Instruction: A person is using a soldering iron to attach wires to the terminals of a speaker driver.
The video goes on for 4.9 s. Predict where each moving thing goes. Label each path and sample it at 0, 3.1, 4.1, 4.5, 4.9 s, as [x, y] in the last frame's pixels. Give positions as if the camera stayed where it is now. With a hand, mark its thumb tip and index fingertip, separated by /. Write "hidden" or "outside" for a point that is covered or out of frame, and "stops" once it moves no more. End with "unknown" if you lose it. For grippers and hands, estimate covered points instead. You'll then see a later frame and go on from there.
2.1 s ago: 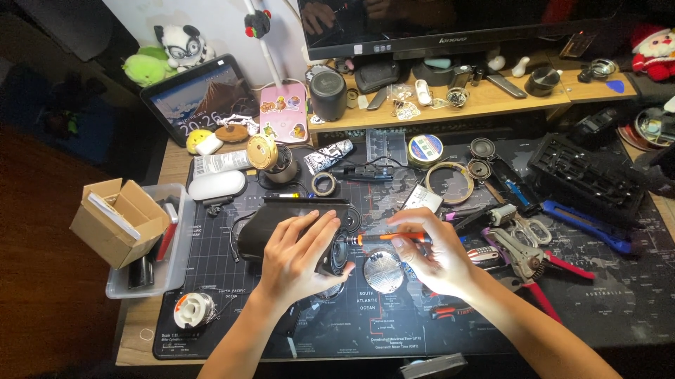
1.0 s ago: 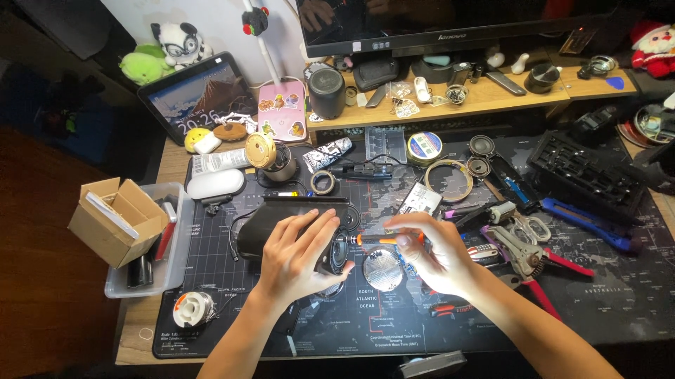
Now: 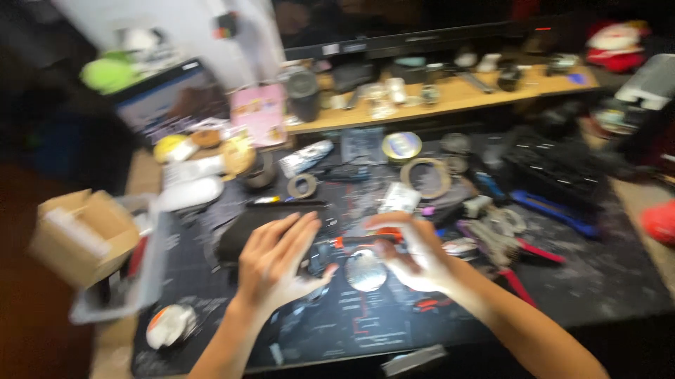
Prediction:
black speaker housing with driver: [271, 238] [285, 225] [267, 236] stops
left hand: [333, 261]/[318, 225] [280, 243]/[294, 224] [329, 259]/[311, 225] stops

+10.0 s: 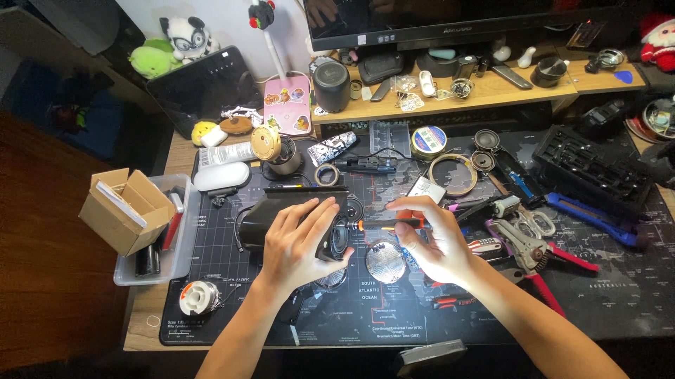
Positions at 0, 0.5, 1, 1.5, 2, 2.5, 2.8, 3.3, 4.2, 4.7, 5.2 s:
orange and black screwdriver: [390, 224] [390, 223] [391, 224] [390, 223] [391, 222] [390, 222] [396, 219] [399, 214] [397, 210] [395, 211] [389, 218]
black speaker housing with driver: [292, 222] [292, 222] [292, 223] [292, 223] [292, 222] [291, 222] [291, 221] [277, 224] stops
left hand: [350, 246]/[340, 208] [350, 245]/[340, 208] [350, 245]/[340, 209] [349, 245]/[339, 208] [350, 245]/[340, 208] [350, 245]/[339, 208] [348, 242]/[336, 203] [330, 236]/[330, 194] [339, 241]/[338, 239] [328, 258]/[339, 213] [333, 245]/[326, 200]
right hand: [398, 225]/[390, 205] [397, 228]/[388, 207] [402, 224]/[389, 207] [397, 228]/[389, 204] [401, 225]/[389, 209] [396, 228]/[387, 204] [406, 220]/[398, 195] [407, 211]/[399, 190] [403, 207]/[396, 189] [402, 208]/[397, 190] [399, 219]/[394, 197]

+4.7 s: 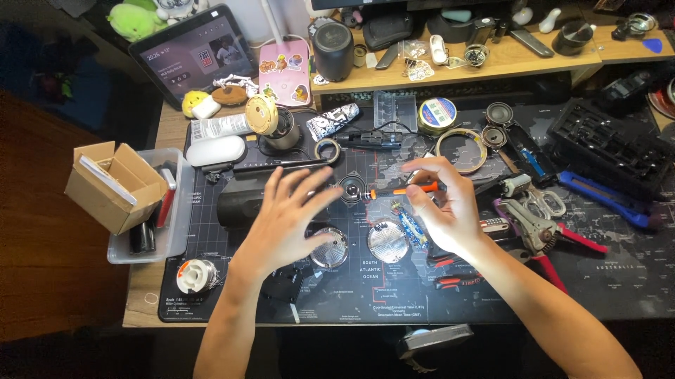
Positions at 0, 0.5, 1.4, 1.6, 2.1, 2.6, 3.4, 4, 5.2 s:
orange and black screwdriver: [402, 191] [396, 198] [396, 210] [396, 211] [395, 214] [391, 219] stops
black speaker housing with driver: [272, 200] [277, 198] [296, 192] [297, 193] [294, 193] [291, 193] stops
left hand: [330, 239]/[342, 192] [335, 225]/[328, 179] [345, 220]/[317, 181] [348, 222]/[319, 182] [350, 220]/[328, 202] [334, 202]/[330, 198] [347, 212]/[328, 201] stops
right hand: [410, 188]/[405, 168] [406, 199]/[401, 176] [399, 210]/[406, 207] [397, 213]/[406, 207] [396, 214]/[400, 216] [395, 225]/[392, 223] [397, 227]/[387, 217] [398, 219]/[382, 204] [402, 222]/[386, 202]

